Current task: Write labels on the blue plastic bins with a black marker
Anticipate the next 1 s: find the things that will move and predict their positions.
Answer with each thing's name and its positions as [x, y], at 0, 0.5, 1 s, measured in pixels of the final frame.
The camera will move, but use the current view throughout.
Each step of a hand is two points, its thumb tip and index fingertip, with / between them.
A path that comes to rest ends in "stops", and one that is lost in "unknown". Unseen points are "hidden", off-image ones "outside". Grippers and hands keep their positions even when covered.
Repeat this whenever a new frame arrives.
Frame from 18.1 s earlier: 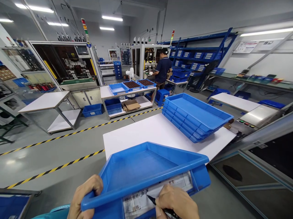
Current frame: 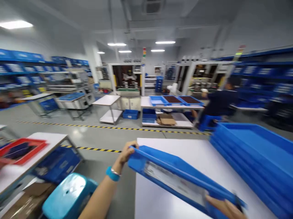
blue plastic bin with label: [181, 180] [167, 151] [160, 136]
black marker cap: hidden [134, 171] [129, 162]
left hand: [130, 144]/[138, 153] [141, 168]/[138, 164] [131, 159]/[129, 158]

